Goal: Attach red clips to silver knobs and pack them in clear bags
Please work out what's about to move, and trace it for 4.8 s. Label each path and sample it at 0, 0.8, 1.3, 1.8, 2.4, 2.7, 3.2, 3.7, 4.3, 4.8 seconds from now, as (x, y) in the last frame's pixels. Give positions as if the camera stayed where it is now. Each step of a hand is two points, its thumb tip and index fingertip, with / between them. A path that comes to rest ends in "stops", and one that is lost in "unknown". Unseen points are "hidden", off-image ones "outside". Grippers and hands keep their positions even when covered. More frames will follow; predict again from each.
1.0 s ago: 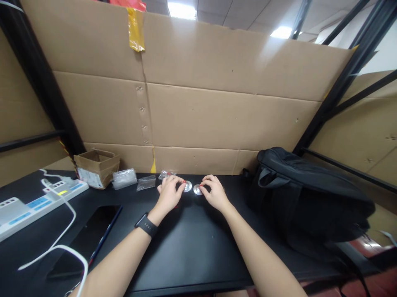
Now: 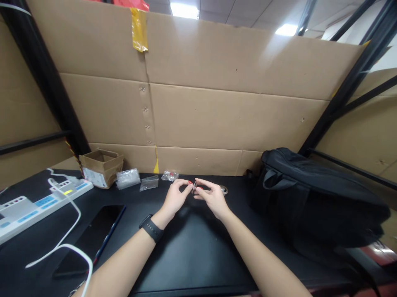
silver knob with red clip: (192, 186) (200, 186) (204, 185) (210, 181) (213, 193) (214, 199) (208, 199) (204, 196) (200, 191) (200, 194)
silver knob with red clip: (195, 186) (202, 187) (206, 185) (212, 182) (215, 192) (216, 198) (210, 199) (205, 196) (201, 192) (201, 194)
small clear plastic bag: (150, 183) (150, 181) (153, 178) (177, 180) (202, 191) (203, 192) (200, 192) (199, 192) (204, 193) (200, 193)
left hand: (193, 185)/(193, 186) (163, 188)/(161, 181) (153, 186)/(154, 189) (180, 184)/(181, 185) (205, 212)/(211, 204) (204, 214)/(211, 207) (204, 218)/(210, 209) (204, 218)/(210, 210) (193, 199)/(198, 196) (190, 195)/(191, 196)
right hand: (198, 189)/(197, 179) (199, 193)/(200, 180) (204, 192)/(203, 179) (210, 187)/(210, 176) (215, 199)/(213, 193) (216, 207)/(214, 202) (212, 206)/(210, 201) (206, 199)/(206, 193) (215, 194)/(209, 188) (208, 195)/(207, 194)

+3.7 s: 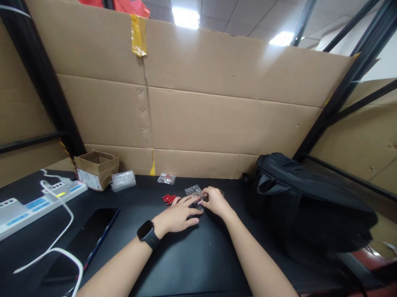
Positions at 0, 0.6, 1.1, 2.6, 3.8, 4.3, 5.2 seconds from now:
silver knob with red clip: (198, 199) (194, 194) (194, 197) (193, 202) (179, 179) stops
silver knob with red clip: (200, 199) (196, 195) (196, 197) (194, 202) (180, 179) stops
small clear plastic bag: (194, 196) (198, 197) (195, 196) (194, 202) (180, 179) stops
small clear plastic bag: hidden hidden hidden hidden (124, 177) (126, 174) (124, 168)
left hand: (198, 221)/(204, 213) (188, 203)/(193, 199) (185, 198)/(185, 199) (187, 196)/(191, 191) (117, 183)/(123, 177) (123, 177)/(124, 176) (121, 171)/(124, 168)
right hand: (201, 202)/(201, 197) (210, 197)/(204, 191) (203, 198)/(202, 197) (195, 209)/(192, 200) (187, 179)/(186, 176) (218, 187)/(215, 183) (223, 187)/(220, 184)

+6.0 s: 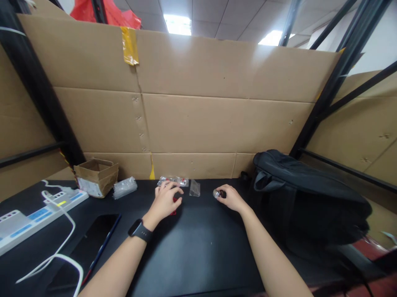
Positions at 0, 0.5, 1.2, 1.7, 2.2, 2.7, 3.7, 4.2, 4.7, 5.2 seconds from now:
silver knob: (217, 194) (217, 193) (197, 191) (193, 194) (191, 196) (193, 196) (196, 208) (192, 209) (196, 211) (199, 210)
small red clip: hidden hidden (190, 193) (191, 196) (190, 197) (191, 196) (196, 205) (195, 206) (199, 206) (200, 206)
left hand: (180, 199)/(183, 195) (177, 202)/(178, 205) (189, 195)/(191, 195) (190, 195)/(192, 196) (189, 196)/(191, 197) (189, 196)/(191, 197) (196, 208)/(198, 207) (190, 200)/(194, 203) (168, 192)/(172, 192) (177, 196)/(181, 197)
right hand: (219, 198)/(216, 192) (219, 197)/(216, 188) (197, 200)/(199, 187) (194, 203)/(195, 189) (192, 205)/(195, 192) (196, 197)/(195, 199) (200, 205)/(199, 206) (199, 205)/(199, 206) (200, 206)/(201, 207) (197, 199)/(194, 195)

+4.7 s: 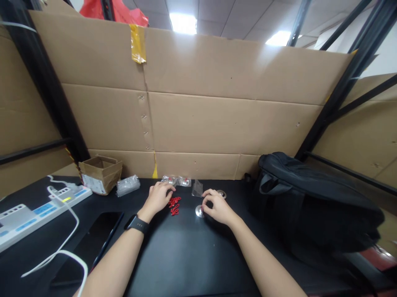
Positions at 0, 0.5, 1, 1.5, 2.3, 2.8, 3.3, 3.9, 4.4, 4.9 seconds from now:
small clear plastic bag: (197, 188) (197, 188) (196, 190) (197, 192) (199, 197) stops
silver knob: hidden hidden hidden hidden (220, 195) (219, 195) (214, 187) (205, 192) (199, 195) (197, 195)
small red clip: hidden hidden hidden hidden hidden hidden (180, 207) (189, 197) (195, 198) (193, 196)
left hand: (171, 191)/(175, 191) (180, 196)/(184, 197) (188, 194)/(191, 194) (190, 207)/(196, 200) (183, 199)/(186, 200) (181, 205)/(178, 207) (182, 204)/(181, 204) (188, 194)/(187, 198) (195, 198)/(195, 195) (194, 195)/(195, 196)
right hand: (203, 206)/(204, 208) (200, 200)/(197, 195) (204, 195)/(199, 193) (204, 199)/(200, 193) (221, 198)/(219, 190) (222, 199)/(218, 189) (216, 194)/(213, 183) (206, 200)/(205, 186) (201, 205)/(200, 190) (197, 204)/(198, 190)

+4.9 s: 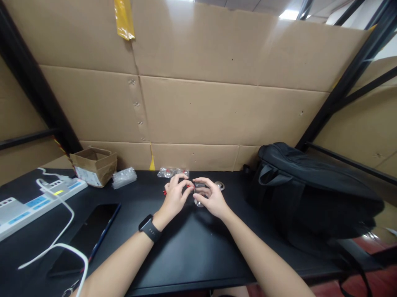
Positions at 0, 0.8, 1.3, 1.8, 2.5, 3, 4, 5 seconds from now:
silver knob: (198, 202) (198, 202) hidden hidden (198, 203) (200, 188) (196, 187) (210, 187)
small red clip: hidden hidden hidden hidden (201, 199) (203, 188) (199, 186) (215, 188)
silver knob: (194, 186) (195, 188) (192, 201) (196, 206) (189, 198) (190, 190) (194, 187) (208, 187)
small red clip: (191, 187) (192, 188) (195, 198) (197, 201) (187, 196) (187, 187) (190, 184) hidden
left hand: (191, 187)/(193, 187) (193, 187)/(194, 187) (185, 182)/(188, 182) (198, 203)/(197, 203) (189, 195)/(190, 197) (188, 188)/(188, 189) (193, 186)/(193, 185) (191, 199)/(201, 188)
right hand: (194, 196)/(196, 181) (198, 189)/(197, 189) (198, 199)/(199, 201) (200, 199)/(201, 201) (201, 201)/(200, 200) (205, 189)/(203, 190) (199, 188)/(196, 179) (210, 194)/(207, 183)

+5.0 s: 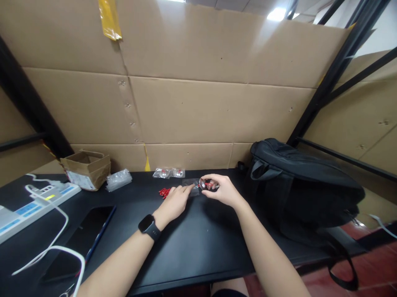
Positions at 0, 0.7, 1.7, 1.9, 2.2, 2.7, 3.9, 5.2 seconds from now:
silver knob: (205, 185) (207, 186) (197, 199) (196, 199) (195, 200) (193, 195) stops
small red clip: (209, 185) (211, 186) (200, 198) (198, 199) (197, 199) hidden (194, 190) (195, 194)
silver knob: (202, 185) (204, 186) (196, 199) (194, 199) (194, 200) (192, 195) stops
left hand: (187, 197)/(196, 186) (191, 197)/(195, 194) (189, 195)/(188, 199) stops
right hand: (205, 192)/(202, 180) (206, 193)/(203, 183) (194, 206)/(197, 202) (191, 209)/(196, 201) (193, 208)/(195, 202) (192, 203)/(196, 194) (200, 198)/(201, 197) (199, 191)/(199, 194)

